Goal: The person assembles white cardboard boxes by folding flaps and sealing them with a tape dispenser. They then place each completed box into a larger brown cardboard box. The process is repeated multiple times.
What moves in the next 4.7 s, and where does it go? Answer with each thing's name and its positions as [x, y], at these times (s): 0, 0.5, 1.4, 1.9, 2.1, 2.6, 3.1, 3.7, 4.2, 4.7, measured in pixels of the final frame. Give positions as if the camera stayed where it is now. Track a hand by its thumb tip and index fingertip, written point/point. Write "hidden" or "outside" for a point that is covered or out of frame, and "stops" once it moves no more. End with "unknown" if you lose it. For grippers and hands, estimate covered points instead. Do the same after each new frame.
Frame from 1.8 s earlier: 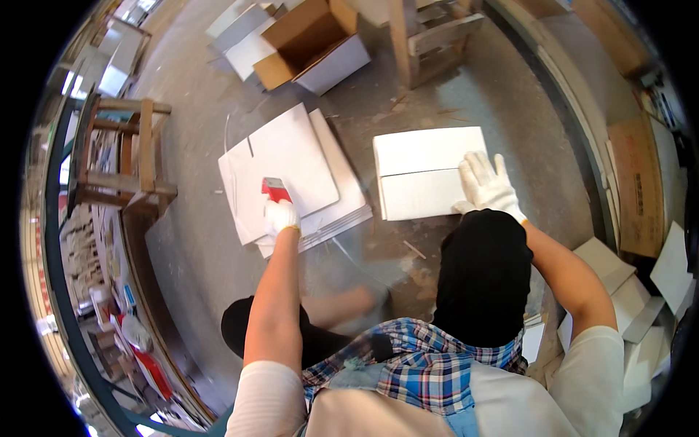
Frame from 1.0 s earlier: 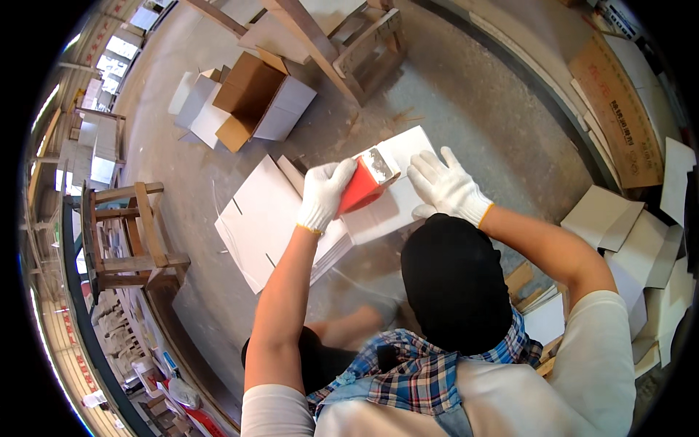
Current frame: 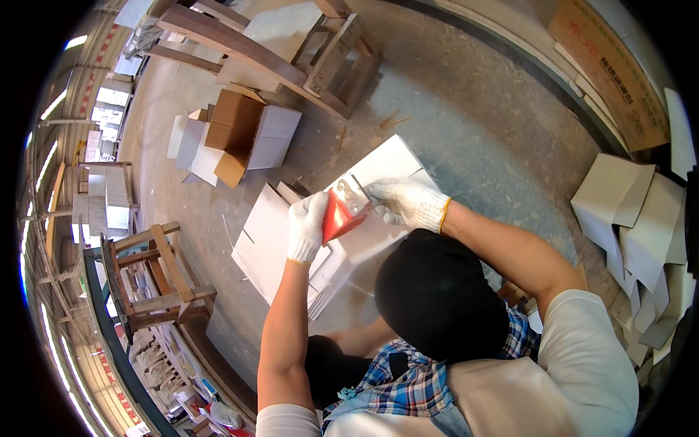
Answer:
red tape dispenser: [343, 210] [346, 207] [374, 203] [385, 200] [382, 202] [384, 198] [378, 206] [299, 265] [329, 250] [273, 241]
white cardboard box: [378, 197] [380, 196] [390, 197] [392, 200] [388, 203] [393, 198] [370, 211] [367, 207] stops
left hand: [322, 191]/[332, 206] [325, 188]/[334, 205] [379, 185]/[354, 203] [390, 177]/[361, 197] [388, 177]/[360, 196] [392, 175]/[364, 195] [384, 178]/[355, 195] [296, 258]/[278, 273] [331, 232]/[314, 249] [282, 245]/[276, 252]
right hand: [371, 185]/[361, 193] [371, 175]/[364, 187] [438, 144]/[440, 147] [421, 164]/[426, 164] [430, 170]/[443, 168] [421, 149]/[420, 158] [403, 164]/[419, 163] [407, 152]/[425, 158] stops

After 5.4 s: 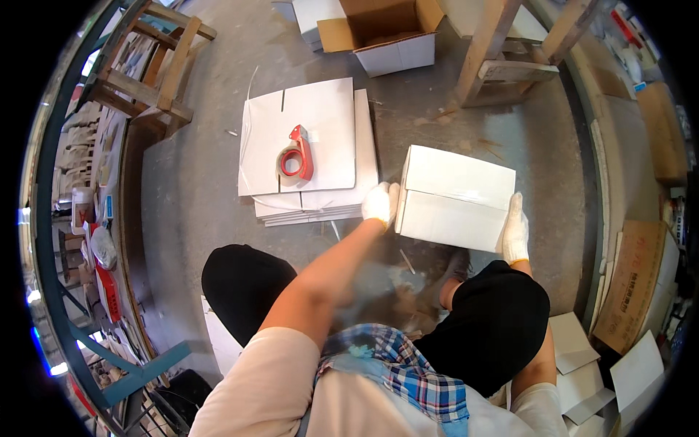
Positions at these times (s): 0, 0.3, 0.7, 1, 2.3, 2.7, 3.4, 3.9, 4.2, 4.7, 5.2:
white cardboard box: [455, 199] [463, 192] [475, 170] [469, 167] [469, 181] [456, 182] [490, 166] [474, 183] [481, 188] [484, 189] [463, 193]
left hand: [398, 182]/[390, 190] [387, 135]/[403, 156] [359, 129]/[392, 148] [407, 146]/[403, 159] [408, 156]/[411, 153] [386, 152]/[386, 161] [442, 134]/[397, 112] [440, 164]/[434, 147] [440, 169]/[438, 169] [433, 170]/[433, 167] [413, 167]/[410, 188]
right hand: [518, 194]/[503, 201] [523, 193]/[500, 193] [547, 192]/[521, 182] [507, 194]/[507, 189] [510, 196]/[502, 189] [514, 200]/[498, 195] [514, 227]/[506, 222] [526, 205]/[531, 198] [500, 198]/[505, 187] [522, 203]/[507, 195] [505, 204]/[495, 210]

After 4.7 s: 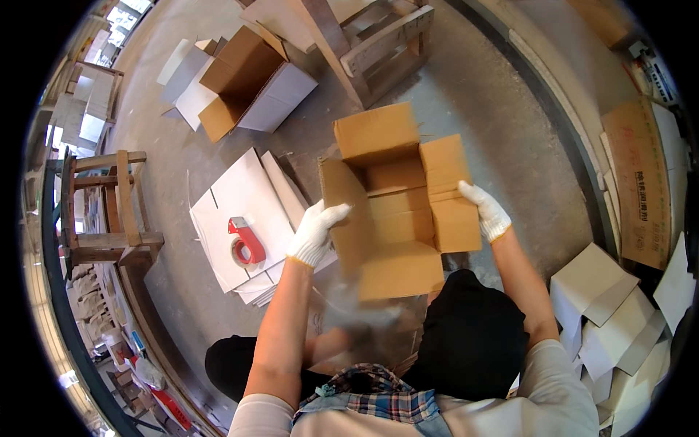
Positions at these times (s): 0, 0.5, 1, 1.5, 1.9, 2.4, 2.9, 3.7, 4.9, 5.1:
red tape dispenser: [247, 244] [247, 244] [247, 244] [247, 244] [247, 244] [246, 245] [246, 246] [227, 246] [247, 268] [247, 268]
white cardboard box: [395, 203] [398, 204] [390, 199] [254, 91] [215, 52] [218, 57] stops
white cardboard box: [244, 219] [244, 219] [244, 219] [244, 219] [244, 219] [244, 219] [247, 226] [240, 219] [241, 275] [257, 257]
left hand: [343, 208]/[347, 201] [344, 200]/[357, 218] [319, 199]/[307, 208] [180, 259]/[191, 247] [171, 253]/[180, 246] [190, 271]/[202, 278] [263, 264]/[247, 254] [242, 258]/[242, 248] [149, 288]/[172, 267] [210, 289]/[227, 277]
right hand: [460, 183]/[443, 181] [451, 186]/[449, 194] [459, 193]/[450, 192] [306, 53]/[310, 55] [214, 39]/[217, 45] [271, 184]/[278, 190] [282, 227]/[302, 205] [252, 223]/[260, 220] [329, 329]/[293, 327] [365, 325]/[353, 293]

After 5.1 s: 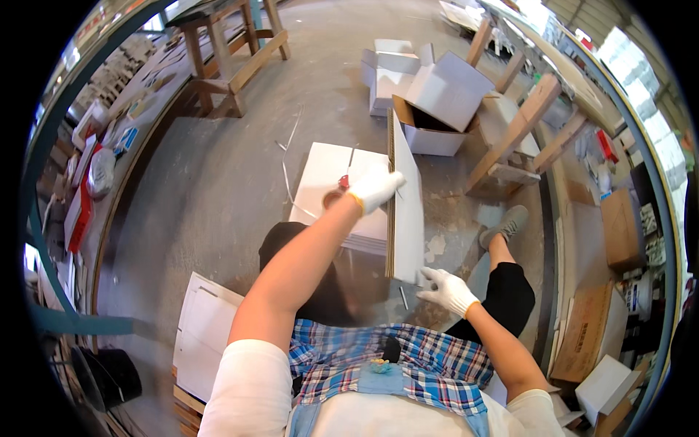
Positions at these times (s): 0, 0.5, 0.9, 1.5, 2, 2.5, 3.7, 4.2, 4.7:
white cardboard box: [404, 197] [431, 231] [435, 235] [474, 244] [473, 249] [464, 249] stops
left hand: [405, 176]/[397, 184] [431, 232]/[422, 232] [415, 229]/[405, 204] [419, 219]/[435, 195] [420, 246]/[431, 219] [430, 268]/[432, 252] [444, 252]/[441, 243] [434, 238]/[425, 213] [419, 204]/[413, 201]
right hand: [422, 291]/[426, 267] [415, 248]/[433, 232] [450, 251]/[458, 242] [508, 258]/[508, 263] [498, 246]/[520, 235] [470, 249]/[498, 226] [459, 266]/[470, 249] [469, 240]/[481, 222] [449, 262]/[463, 247]

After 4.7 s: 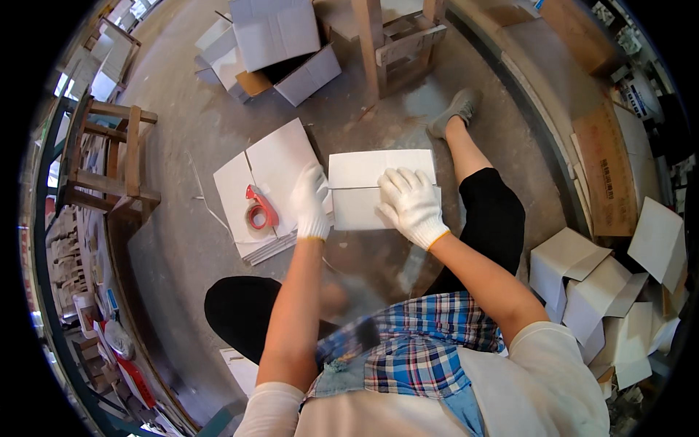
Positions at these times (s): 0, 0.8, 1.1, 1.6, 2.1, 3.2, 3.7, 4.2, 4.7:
red tape dispenser: [260, 211] [260, 211] [260, 211] [260, 211] [261, 206] [356, 186] [345, 188] [343, 188] [356, 188]
left hand: [311, 170]/[312, 164] [357, 170]/[331, 160] [356, 171]/[329, 162] [355, 168]/[330, 158] [279, 211]/[266, 212] [354, 166]/[343, 182] [341, 170]/[336, 183] [337, 170]/[333, 184] [355, 172]/[340, 185]
right hand: [383, 205]/[387, 180] [394, 191]/[428, 145] [393, 190]/[411, 150] [387, 218]/[399, 183] [389, 219]/[400, 186] [388, 221]/[400, 185] [393, 164]/[369, 180] [384, 172]/[366, 178] [395, 175]/[387, 181]

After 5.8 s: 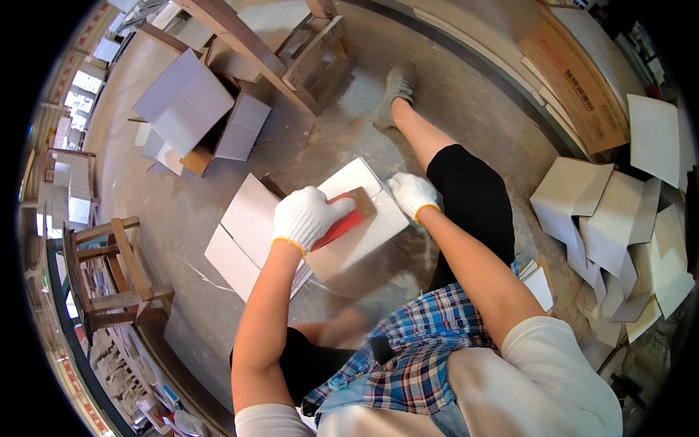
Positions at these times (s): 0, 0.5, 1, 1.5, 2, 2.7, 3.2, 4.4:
red tape dispenser: [343, 217] [349, 219] [336, 227] [258, 282] [286, 270] [255, 252] [260, 261] [260, 261]
white cardboard box: [354, 220] [355, 219] [348, 220] [351, 218] [352, 218] [356, 215] [359, 209] [342, 193]
left hand: [350, 205]/[320, 218] [354, 199]/[326, 210] [358, 199]/[326, 210] [268, 274]/[244, 286] [295, 253]/[275, 265] [265, 251]/[260, 253] [317, 229]/[321, 236] [298, 206]/[301, 206]
right hand: [392, 179]/[395, 186] [392, 172]/[396, 177] [371, 173]/[389, 178] [374, 171]/[390, 174] [373, 173]/[388, 171] [374, 171]/[391, 169] [377, 168]/[390, 166] [375, 161]/[377, 158]

